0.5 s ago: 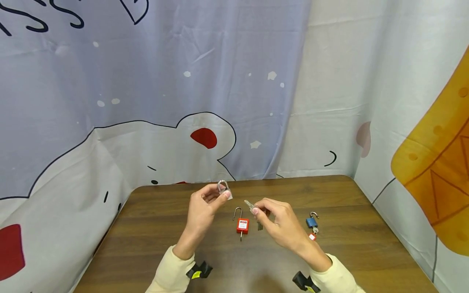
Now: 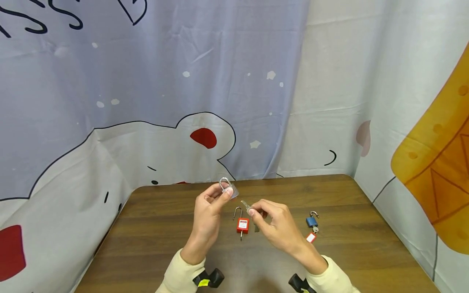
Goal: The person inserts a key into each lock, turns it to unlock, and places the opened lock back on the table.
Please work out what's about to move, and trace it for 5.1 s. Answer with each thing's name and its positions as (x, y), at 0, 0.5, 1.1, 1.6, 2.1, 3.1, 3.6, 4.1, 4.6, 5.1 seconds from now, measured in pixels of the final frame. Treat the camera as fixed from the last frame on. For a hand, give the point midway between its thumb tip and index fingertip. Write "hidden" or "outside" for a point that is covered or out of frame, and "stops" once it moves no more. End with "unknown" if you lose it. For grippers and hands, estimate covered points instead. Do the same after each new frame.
silver padlock: (229, 189) (234, 191) (237, 194) (241, 199) (243, 201) (244, 208) (247, 212) (250, 221) stops
bunch of silver keys: (252, 213) (250, 214) (251, 215) (251, 217) (252, 221) (250, 225) (251, 232) (250, 240) stops
left hand: (229, 188) (232, 189) (235, 193) (240, 197) (242, 199) (245, 206) (248, 212) (253, 221) stops
right hand: (247, 211) (245, 212) (245, 213) (245, 212) (245, 214) (248, 211) (254, 201) (248, 214) stops

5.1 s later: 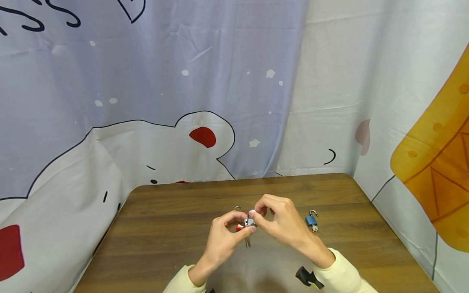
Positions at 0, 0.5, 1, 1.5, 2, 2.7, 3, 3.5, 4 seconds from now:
silver padlock: (250, 221) (248, 222) (246, 221) (239, 219) (227, 216) (217, 220) (215, 222) (213, 221) (211, 220)
bunch of silver keys: (248, 241) (243, 242) (240, 242) (234, 240) (224, 235) (214, 237) (213, 240) (214, 238) (213, 236)
left hand: (250, 222) (248, 222) (245, 222) (237, 219) (226, 215) (214, 219) (212, 220) (211, 219) (207, 218)
right hand: (251, 213) (256, 212) (257, 213) (256, 203) (253, 210) (252, 232) (251, 236) stops

